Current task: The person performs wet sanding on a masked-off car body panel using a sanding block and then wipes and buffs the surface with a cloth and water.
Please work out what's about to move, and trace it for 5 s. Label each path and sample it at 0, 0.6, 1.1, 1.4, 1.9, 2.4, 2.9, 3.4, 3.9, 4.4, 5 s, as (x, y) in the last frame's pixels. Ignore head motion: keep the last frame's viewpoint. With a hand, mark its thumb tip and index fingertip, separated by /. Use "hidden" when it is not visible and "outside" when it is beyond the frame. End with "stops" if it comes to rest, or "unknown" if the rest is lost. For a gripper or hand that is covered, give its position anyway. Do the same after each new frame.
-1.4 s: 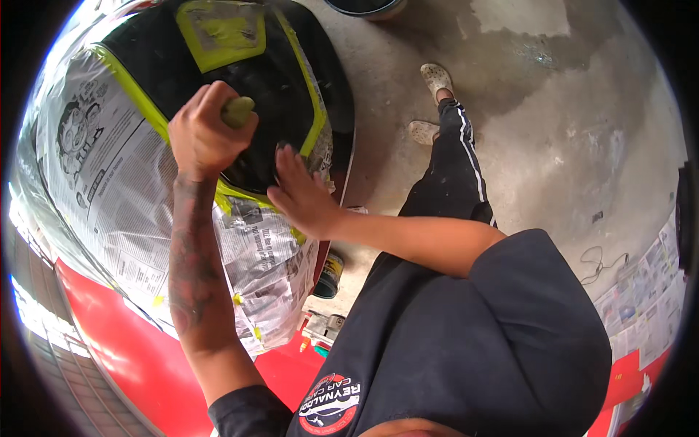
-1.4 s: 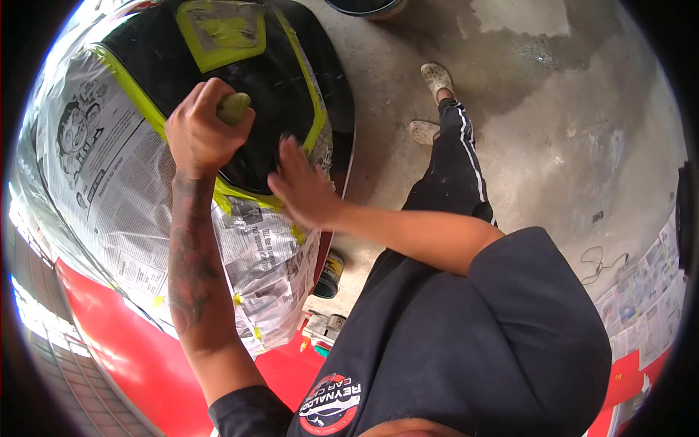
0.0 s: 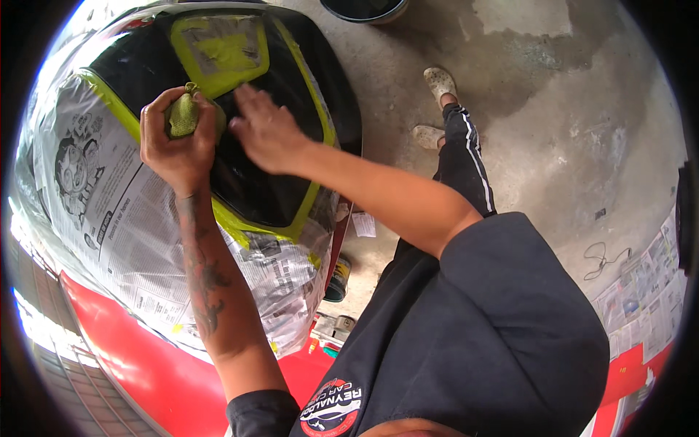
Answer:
yellow-green cloth: (188, 114) (185, 117) (185, 124) (187, 121) (182, 128) (185, 128) (184, 132) (183, 129) (182, 127) (183, 117) (183, 117)
sanding block wrapped in grey sandpaper: (247, 94) (269, 77) (276, 82) (285, 92) (300, 110) (284, 82) (277, 55) (291, 79) (293, 70) (317, 132) (307, 140)
left hand: (197, 95)/(182, 85) (195, 95)/(178, 88) (195, 99)/(176, 93) (197, 96)/(178, 91) (193, 103)/(174, 100) (194, 106)/(176, 100) (195, 114)/(174, 108) (193, 108)/(173, 102) (192, 105)/(172, 99) (193, 95)/(175, 88) (193, 95)/(175, 89)
right hand: (233, 122)/(241, 88) (258, 102)/(264, 72) (261, 97)/(272, 74) unknown

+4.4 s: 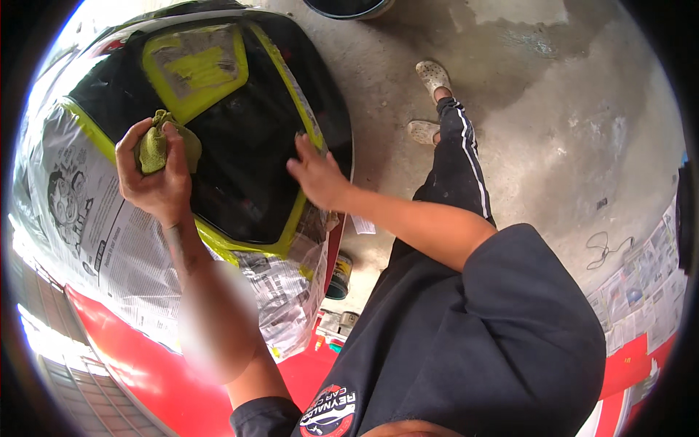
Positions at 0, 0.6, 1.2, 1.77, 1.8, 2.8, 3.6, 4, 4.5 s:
sanding block wrapped in grey sandpaper: (303, 140) (292, 149) (281, 166) (273, 203) (270, 189) (233, 163) (214, 119) (237, 98) (229, 106)
right hand: (291, 160)/(301, 135) (278, 176)/(287, 144) (265, 200)/(281, 157) (268, 245)/(268, 194) (265, 236)/(267, 185) (250, 215)/(222, 167) (235, 159)/(211, 118) (260, 132)/(234, 94) (249, 143)/(224, 103)

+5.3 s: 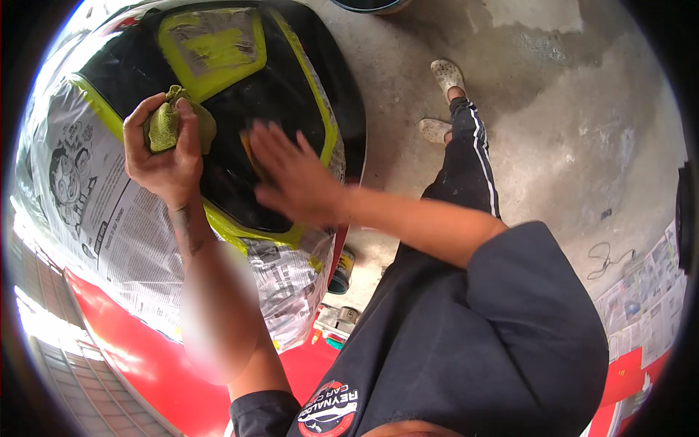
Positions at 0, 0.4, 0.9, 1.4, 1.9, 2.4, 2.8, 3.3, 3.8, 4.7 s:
yellow-green cloth: (169, 123) (169, 122) (168, 121) (169, 119) (170, 118) (174, 130) (176, 134) (174, 134) (160, 94) (117, 47)
sanding block wrapped in grey sandpaper: (253, 144) (259, 126) (280, 171) (305, 150) (300, 90) (286, 87) (273, 84) (315, 125) (294, 75) (278, 14)
left hand: (181, 96)/(160, 92) (181, 95)/(162, 89) (180, 95)/(160, 90) (181, 94)/(160, 89) (182, 90)/(161, 84) (185, 102)/(163, 98) (188, 108)/(166, 101) (187, 108)/(165, 103) (162, 82)/(154, 62) (127, 39)/(123, 30)
right hand: (257, 190)/(256, 133) (253, 183)/(253, 124) (269, 219)/(279, 163) (288, 181)/(299, 146) (287, 112)/(295, 85) (279, 113)/(283, 85) (256, 110)/(271, 82) (310, 155)/(311, 122) (285, 96)/(291, 68) (272, 31)/(278, 8)

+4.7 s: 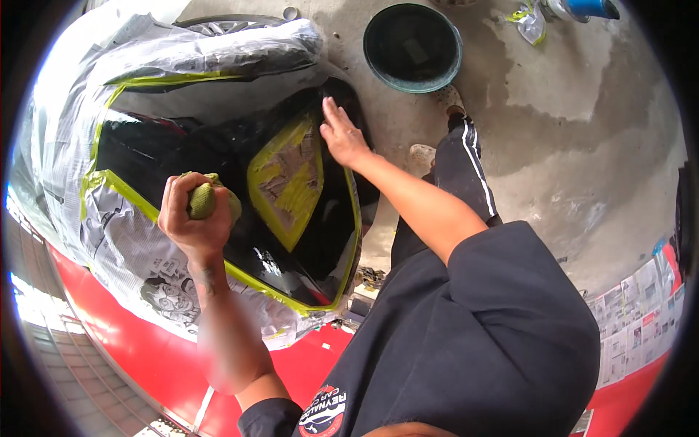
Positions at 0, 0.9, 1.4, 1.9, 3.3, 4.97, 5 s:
yellow-green cloth: (204, 199) (243, 244) (351, 243) (333, 251) (285, 250) stops
sanding block wrapped in grey sandpaper: (328, 104) (381, 115) (355, 178) (367, 207) (323, 110) (256, 140) (255, 139)
left hand: (210, 183)/(203, 177) (248, 228)/(240, 227) (362, 208)/(355, 198) (339, 224)/(331, 206) (299, 251)/(277, 236) (299, 266)/(270, 243) (299, 267)/(270, 243)
right hand: (321, 124)/(328, 94) (390, 105)/(389, 99) (382, 156)/(370, 157) (388, 198)/(395, 186) (332, 131)/(321, 102) (270, 162)/(241, 145) (272, 149)/(244, 132)

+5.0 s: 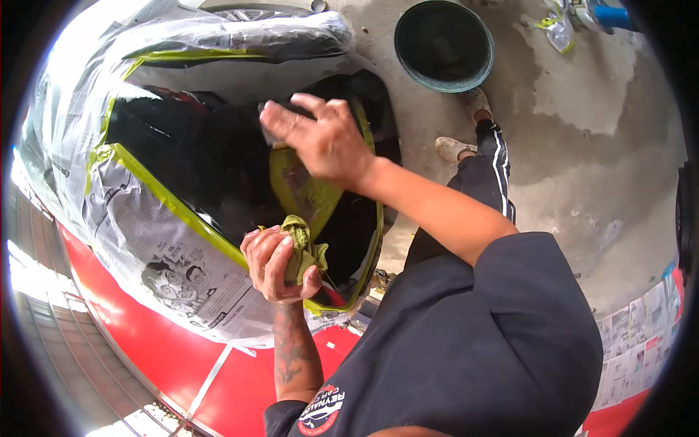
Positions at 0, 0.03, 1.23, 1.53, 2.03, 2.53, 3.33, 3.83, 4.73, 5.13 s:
sanding block wrapped in grey sandpaper: (277, 123) (277, 122) (347, 83) (362, 85) (317, 91) (253, 178) (192, 124) (128, 122) (133, 119) (167, 108)
left hand: (317, 263)/(286, 236) (316, 264)/(286, 235) (312, 275)/(284, 244) (311, 277)/(283, 248) (317, 270)/(289, 246) (316, 264)/(292, 243) (318, 254)/(296, 234) (318, 249)/(296, 228) (321, 253)/(299, 232) (317, 257)/(293, 236)
right hand: (291, 147)/(261, 128) (294, 134)/(265, 114) (356, 95)/(341, 75) (370, 108)/(361, 83) (337, 105)/(315, 80) (282, 194)/(250, 181) (211, 121)/(181, 111) (134, 122)/(121, 117) (145, 113)/(128, 110) (186, 111)/(161, 100)

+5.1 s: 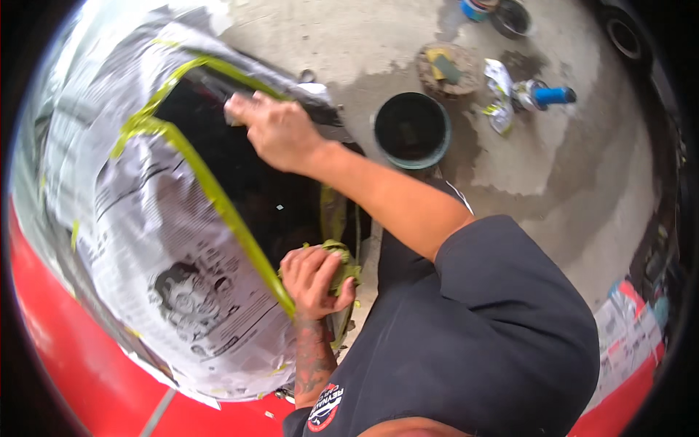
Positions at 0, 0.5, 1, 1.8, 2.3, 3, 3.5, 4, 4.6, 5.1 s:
yellow-green cloth: (342, 268) (329, 262) (429, 150) (421, 149) (417, 148) (411, 144) (360, 155) (387, 161) (405, 155) (406, 155)
sanding block wrapped in grey sandpaper: (235, 111) (356, 163) (483, 74) (479, 70) (475, 66) (464, 58) (393, 139) (386, 116) (345, 141) (356, 149)
left hand: (350, 273)/(336, 252) (332, 266)/(309, 254) (433, 142)/(425, 139) (416, 138)/(401, 137) (420, 140)/(409, 139) (409, 142)/(402, 136) (360, 164)/(359, 141) (393, 168)/(386, 159) (410, 158)/(403, 156) (410, 156)/(401, 152)
right hand: (252, 124)/(232, 101) (377, 170)/(358, 162) (481, 68)/(483, 59) (478, 62)/(475, 55) (475, 61)/(471, 53) (466, 57)/(457, 48) (391, 132)/(386, 132) (384, 121)/(379, 117) (351, 162)/(340, 137) (366, 169)/(352, 147)

